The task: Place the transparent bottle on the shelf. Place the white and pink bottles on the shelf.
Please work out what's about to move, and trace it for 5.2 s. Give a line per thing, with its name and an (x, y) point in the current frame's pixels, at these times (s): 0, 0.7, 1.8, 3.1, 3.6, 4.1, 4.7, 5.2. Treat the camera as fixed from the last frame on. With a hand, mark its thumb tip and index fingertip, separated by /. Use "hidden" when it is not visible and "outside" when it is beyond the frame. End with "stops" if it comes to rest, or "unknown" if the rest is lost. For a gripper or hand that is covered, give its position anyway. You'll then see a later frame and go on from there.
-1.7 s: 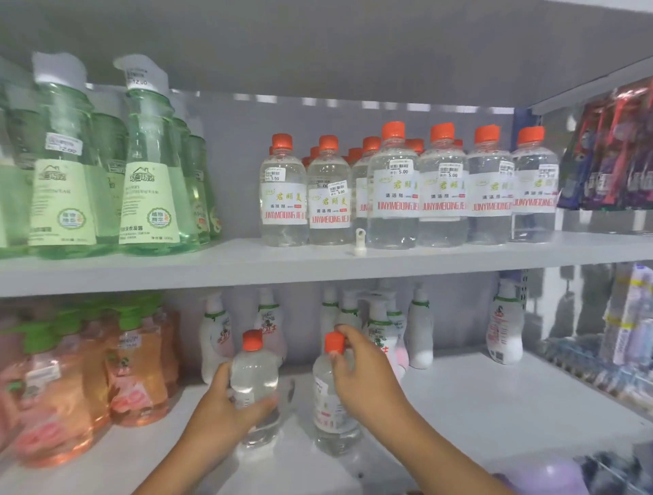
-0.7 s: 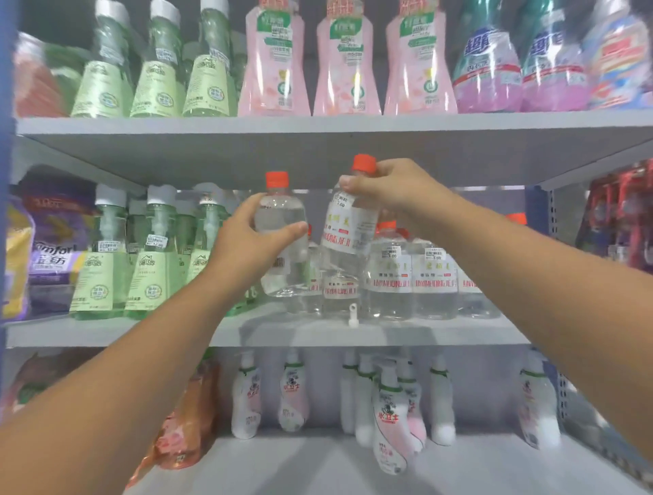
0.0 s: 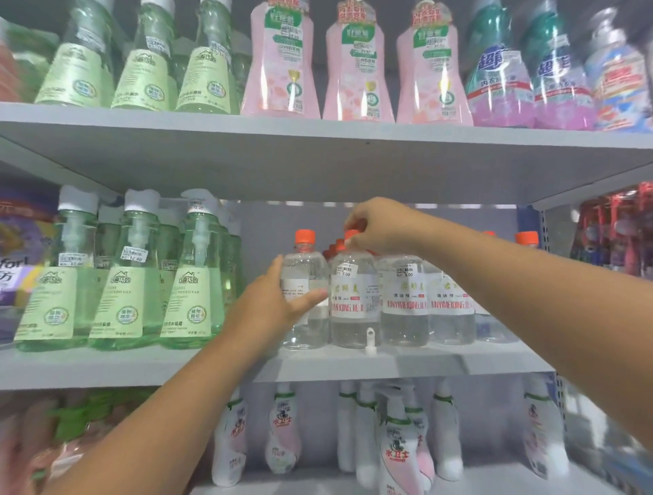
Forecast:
white and pink pump bottle: (398, 449) (398, 449) (398, 449) (398, 449) (398, 449) (429, 464) (568, 446) (585, 434)
white and pink pump bottle: (544, 431) (544, 431) (544, 431) (544, 431) (544, 431) (554, 436) (627, 462) (617, 457)
left hand: (339, 289)/(299, 263) (320, 319)/(295, 291) (328, 319)/(295, 290) (343, 304)/(288, 269) (409, 494)/(376, 460) outside/(422, 471) (573, 481)/(549, 448) (569, 466)/(568, 447)
right hand: (346, 243)/(347, 236) (347, 241)/(348, 238) (344, 243)/(351, 243) (559, 217)/(545, 209) (561, 469)/(574, 458) (538, 450)/(552, 438) (610, 486)/(636, 465) (607, 489)/(636, 469)

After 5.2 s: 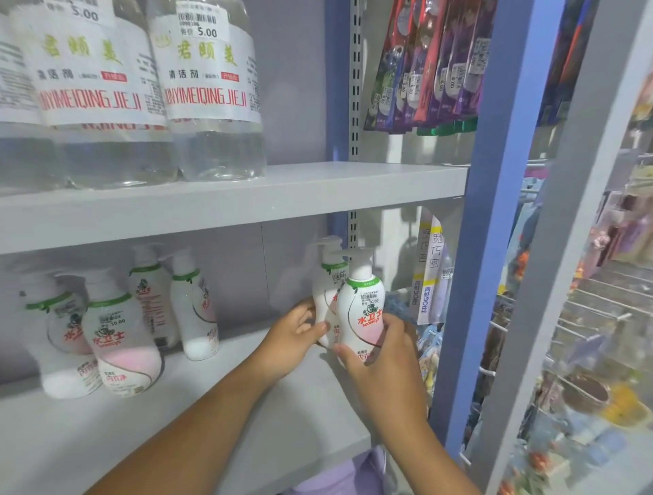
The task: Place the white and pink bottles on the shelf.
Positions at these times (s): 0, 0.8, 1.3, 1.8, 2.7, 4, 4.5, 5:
white and pink pump bottle: (329, 296) (329, 290) (331, 271) stops
white and pink pump bottle: (120, 339) (120, 339) (120, 339) (124, 336) (281, 318) (277, 316) (257, 300) (257, 300)
white and pink pump bottle: (194, 310) (194, 310) (194, 310) (199, 315) (322, 338) (307, 325) (303, 321) (303, 321)
white and pink pump bottle: (153, 301) (153, 301) (153, 301) (153, 301) (153, 301) (153, 301) (153, 301) (147, 318)
left hand: (324, 323)/(330, 305) (331, 321)/(338, 306) (220, 325)/(219, 322) (134, 366)/(125, 327) (280, 326)/(285, 304) (274, 314)/(280, 300) (55, 341)/(25, 337) (74, 350)/(63, 342)
right hand: (337, 346)/(374, 320) (332, 338)/(368, 312) (292, 346)/(298, 333) (181, 342)/(204, 316) (300, 368)/(337, 329) (288, 349)/(327, 328) (145, 337)/(180, 307) (131, 335)/(164, 309)

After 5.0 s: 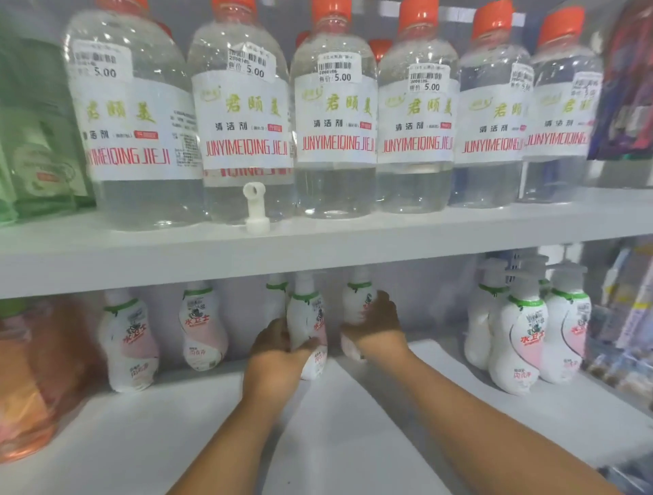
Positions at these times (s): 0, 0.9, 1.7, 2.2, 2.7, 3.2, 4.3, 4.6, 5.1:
white and pink pump bottle: (307, 329) (389, 342) (449, 328) (448, 324) (449, 321) (456, 307) stops
white and pink pump bottle: (359, 316) (468, 357) (492, 350) (480, 342) stops
white and pink pump bottle: (203, 327) (203, 327) (203, 327) (203, 327) (203, 327) (203, 327) (364, 345) (393, 340) (405, 329)
white and pink pump bottle: (276, 304) (276, 304) (276, 304) (276, 304) (276, 304) (276, 304) (429, 372) (440, 364) (430, 354)
left hand: (321, 337)/(300, 330) (382, 359)/(383, 337) (445, 346)/(446, 323) (446, 346)/(447, 324) (449, 347)/(447, 330) (209, 340)/(180, 324) (369, 366)/(359, 340) (404, 354)/(394, 339) (403, 352)/(409, 335)
right hand: (348, 330)/(365, 310) (445, 374)/(483, 324) (471, 371)/(506, 351) (460, 366)/(495, 344) (466, 367)/(505, 347) (283, 328)/(307, 302) (405, 396)/(432, 355) (414, 392)/(450, 357) (405, 386)/(446, 361)

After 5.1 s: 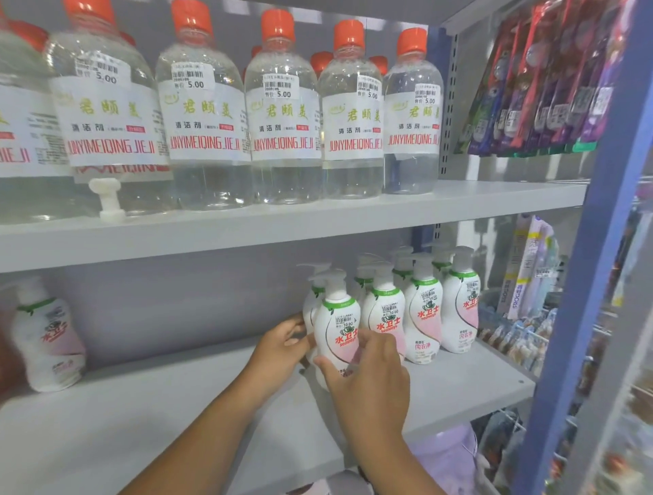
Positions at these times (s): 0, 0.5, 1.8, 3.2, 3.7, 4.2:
white and pink pump bottle: (48, 340) (48, 340) (281, 349) (282, 346) stops
left hand: (319, 332)/(324, 317) (283, 331)/(281, 312) (295, 378)/(286, 347) (352, 372)/(248, 349) (310, 381)/(286, 352) (303, 374)/(277, 354)
right hand: (316, 362)/(353, 338) (321, 364)/(350, 346) (380, 298)/(396, 266) (431, 346)/(468, 300) (446, 331)/(464, 304) (452, 331)/(461, 313)

